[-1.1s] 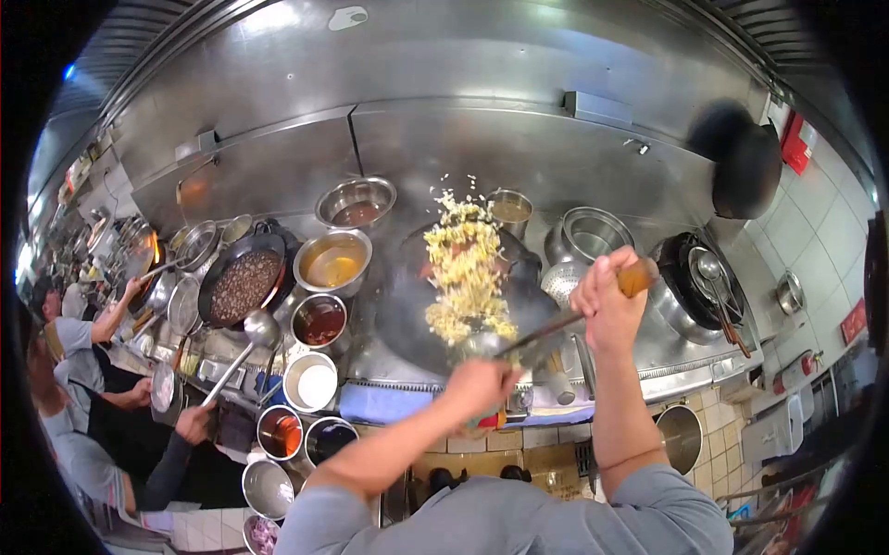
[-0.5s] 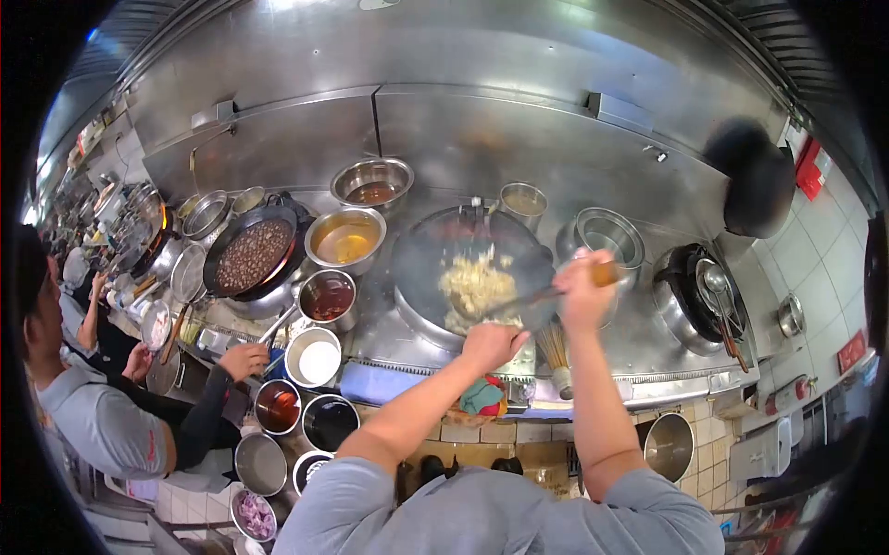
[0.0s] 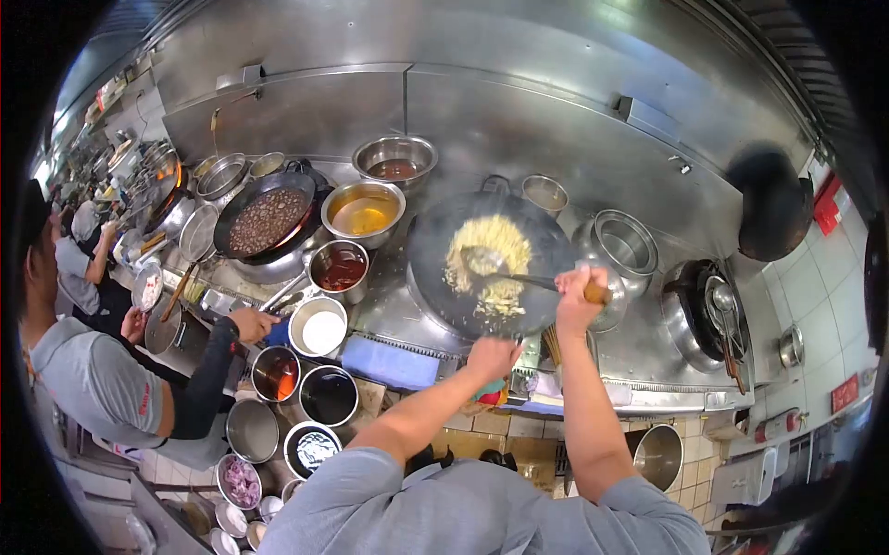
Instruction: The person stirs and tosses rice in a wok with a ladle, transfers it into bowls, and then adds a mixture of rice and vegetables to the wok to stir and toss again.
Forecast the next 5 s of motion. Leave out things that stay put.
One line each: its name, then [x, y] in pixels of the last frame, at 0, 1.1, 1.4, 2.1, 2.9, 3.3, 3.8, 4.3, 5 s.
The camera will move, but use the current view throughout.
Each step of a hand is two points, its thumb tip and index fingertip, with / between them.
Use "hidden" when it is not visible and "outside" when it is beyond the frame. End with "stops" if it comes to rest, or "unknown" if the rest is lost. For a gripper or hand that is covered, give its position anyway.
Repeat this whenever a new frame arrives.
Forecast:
large black wok: [489, 264] [494, 305] [494, 264] [489, 252] stops
steel ladle with wooden grip: [531, 279] [575, 321] [536, 289] [528, 289] [528, 279] [513, 269] [523, 259] [518, 261] [543, 251]
left hand: [524, 351]/[512, 357] [535, 381]/[515, 389] [523, 352]/[514, 353] [511, 319]/[502, 318] [513, 395]/[516, 381] [518, 442]/[508, 418] [528, 354]/[526, 345] [496, 315]/[495, 313] [497, 315]/[493, 314]
right hand: [581, 264]/[582, 275] [640, 279]/[641, 293] [568, 319]/[579, 317] [560, 301]/[540, 306] [569, 339]/[554, 332] [548, 329]/[547, 317] [560, 301]/[550, 294] [522, 291]/[526, 281] [551, 299]/[555, 287]

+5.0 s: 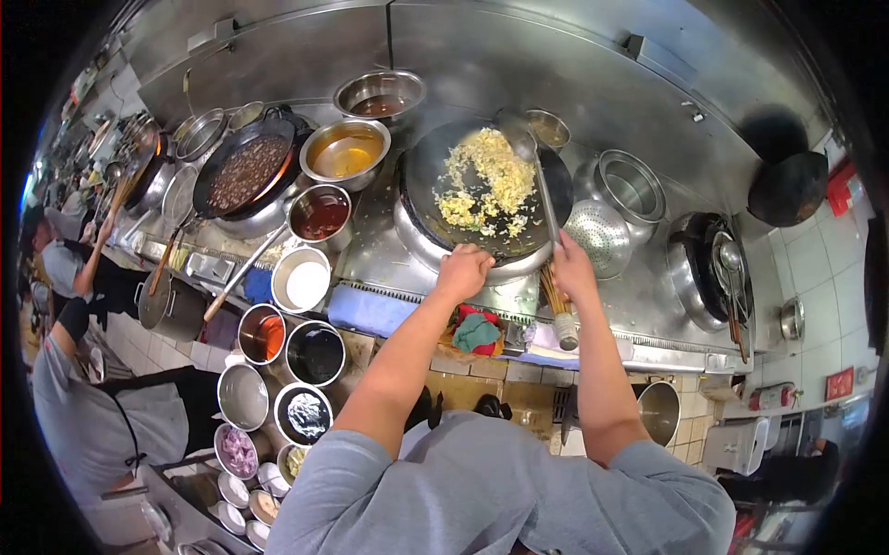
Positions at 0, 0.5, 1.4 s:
steel ladle with wooden grip: [543, 191] [556, 227] [535, 242]
egg fried rice: [488, 182] [492, 205] [491, 189]
left hand: [491, 261]/[487, 259] [491, 261]/[481, 264] [515, 297]/[505, 298]
right hand: [552, 245]/[556, 231] [575, 282]/[572, 258] [577, 315]/[568, 282]

